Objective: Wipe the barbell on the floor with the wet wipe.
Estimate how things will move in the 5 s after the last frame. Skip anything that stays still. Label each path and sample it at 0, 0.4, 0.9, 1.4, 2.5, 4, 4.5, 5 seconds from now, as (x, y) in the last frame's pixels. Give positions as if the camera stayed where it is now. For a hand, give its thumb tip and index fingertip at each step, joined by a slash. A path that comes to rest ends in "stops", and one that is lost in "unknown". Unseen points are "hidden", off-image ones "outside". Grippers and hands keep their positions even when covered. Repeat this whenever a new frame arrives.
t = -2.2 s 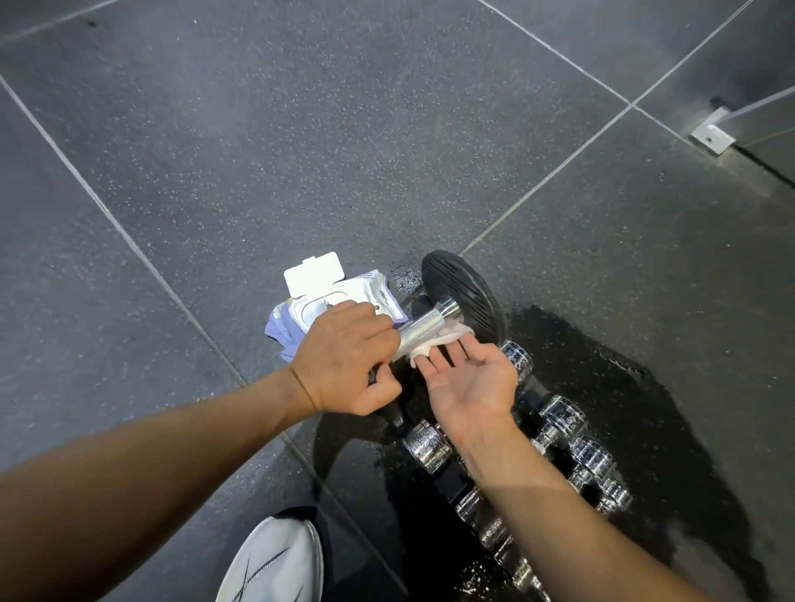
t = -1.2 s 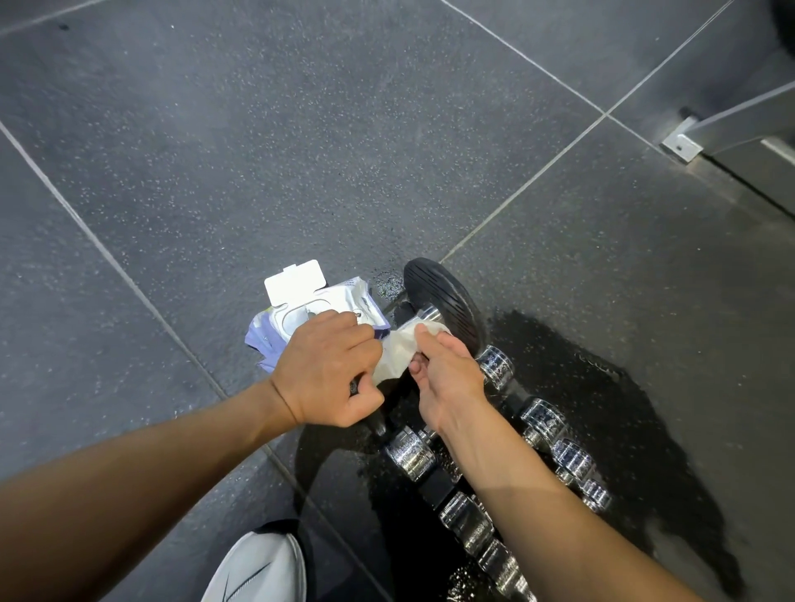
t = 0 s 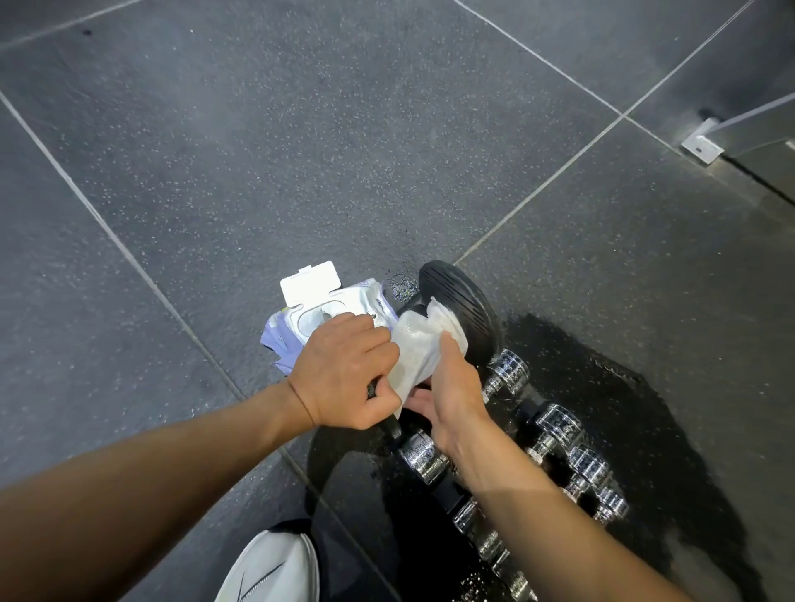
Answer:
white wet wipe: (422, 344) (420, 349) (410, 336) (398, 363) (414, 339) hidden (398, 361) (393, 374)
left hand: (379, 373)/(370, 372) (380, 372)/(370, 371) (380, 375)/(370, 372) (381, 376)/(370, 371) (383, 375)/(373, 372) (391, 385)/(380, 377) (382, 373)/(371, 371) (381, 376)/(373, 373)
right hand: (443, 337)/(414, 348) (435, 337)/(412, 374) (421, 360)/(422, 347) (406, 353)/(408, 344) (421, 415)/(378, 363) unknown

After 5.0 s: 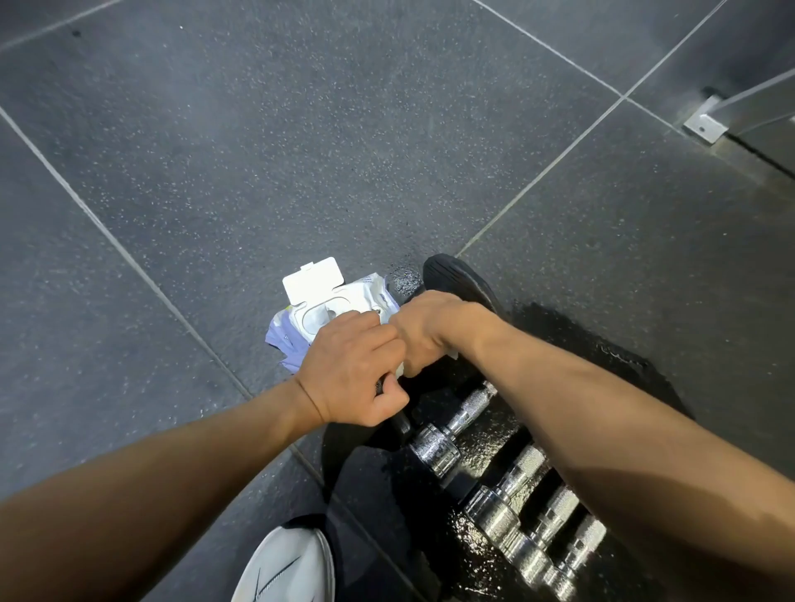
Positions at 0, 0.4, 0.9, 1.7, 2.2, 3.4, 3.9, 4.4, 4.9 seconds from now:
white wet wipe: (400, 369) (449, 317) (430, 376) (419, 365) (413, 357) (411, 379) (414, 352) (417, 370) (429, 368)
right hand: (406, 365)/(416, 350) (403, 354)/(400, 356) (391, 374)/(400, 365) (390, 363)/(400, 360) (419, 335)/(415, 338) (443, 397)/(388, 353) (437, 373)/(415, 318) (416, 378)/(403, 346) (433, 354)/(408, 351)

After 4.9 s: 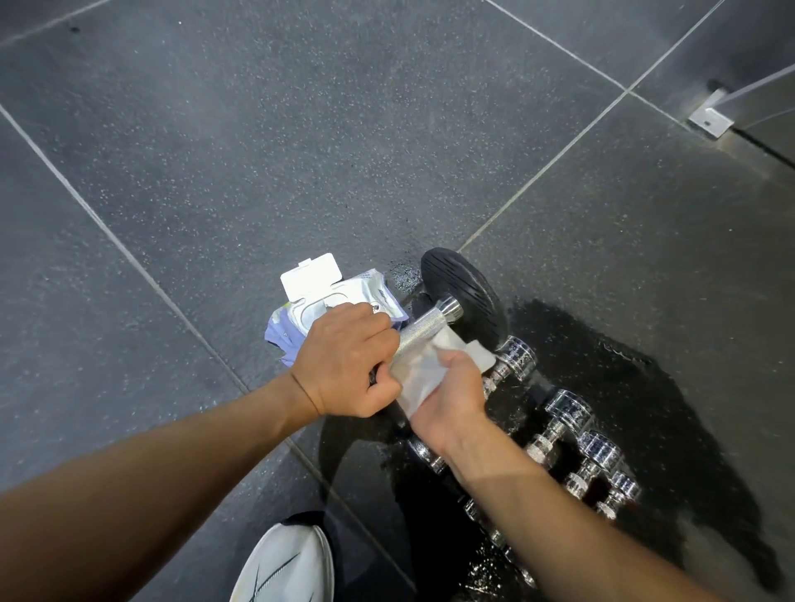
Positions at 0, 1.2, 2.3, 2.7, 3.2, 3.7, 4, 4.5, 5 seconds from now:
white wet wipe: (429, 365) (428, 348) (434, 325) (425, 321) (432, 320) (434, 318) (424, 330) (423, 340) (405, 322)
right hand: (432, 351)/(407, 348) (407, 383)/(384, 356) (395, 337)/(398, 329) (433, 294)/(420, 300) (417, 307)/(408, 310) (405, 309)/(409, 313) (379, 335)/(379, 342) (393, 356)/(379, 355) (429, 360)/(405, 327)

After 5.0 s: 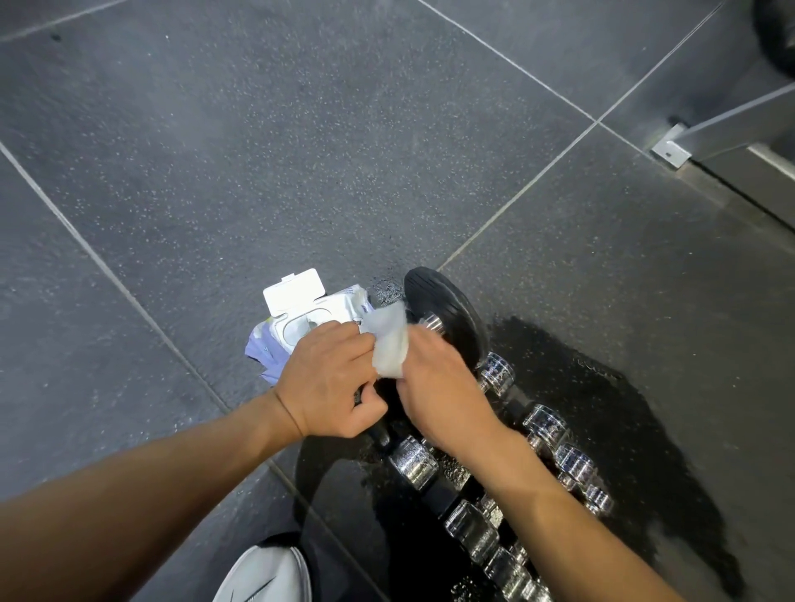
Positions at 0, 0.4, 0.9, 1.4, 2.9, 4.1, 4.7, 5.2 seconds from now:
white wet wipe: (388, 339) (387, 391) (379, 388) (382, 392) hidden (401, 358) (412, 343) (401, 362)
right hand: (411, 376)/(388, 343) (406, 396)/(382, 348) (385, 382)/(366, 332) (376, 390)/(364, 365) (401, 410)/(379, 363) (420, 407)/(411, 358) (416, 360)/(409, 340) (391, 372)/(374, 370)

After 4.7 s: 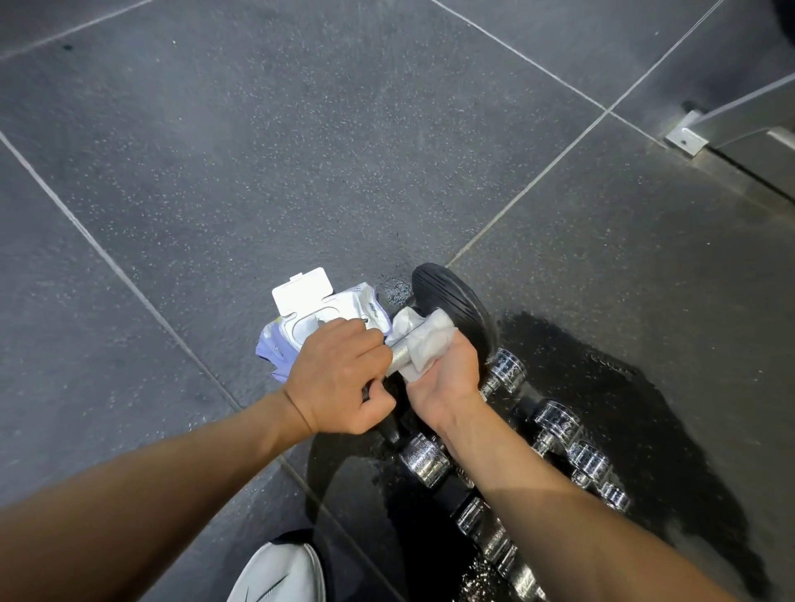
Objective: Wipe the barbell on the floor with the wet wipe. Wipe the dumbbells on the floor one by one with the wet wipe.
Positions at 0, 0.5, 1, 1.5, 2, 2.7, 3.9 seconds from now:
white wet wipe: (421, 340) (411, 360) (419, 336) (413, 362) (524, 401) (499, 382) (427, 463)
right hand: (425, 358)/(418, 338) (400, 369)/(383, 368) (424, 321)/(405, 326) (411, 373)/(383, 375) (535, 384)/(525, 401) (474, 416)/(486, 390) (437, 518)/(431, 448)

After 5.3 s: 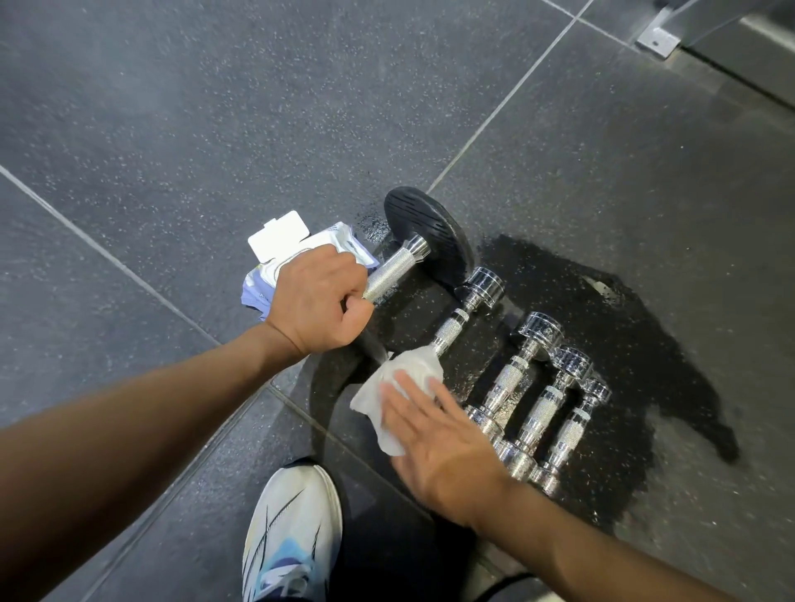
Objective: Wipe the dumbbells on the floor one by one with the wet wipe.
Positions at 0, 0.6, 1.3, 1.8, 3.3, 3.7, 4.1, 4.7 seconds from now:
white wet wipe: (395, 392) (429, 333) (435, 329) (436, 329) (411, 353) (398, 357) (396, 354) (409, 379)
right hand: (395, 445)/(390, 404) (477, 373)/(444, 329) (450, 364)/(430, 341) (445, 350)/(431, 325) (441, 389)/(394, 363) (419, 380)/(382, 358) (424, 390)/(378, 374) (423, 397)/(379, 389)

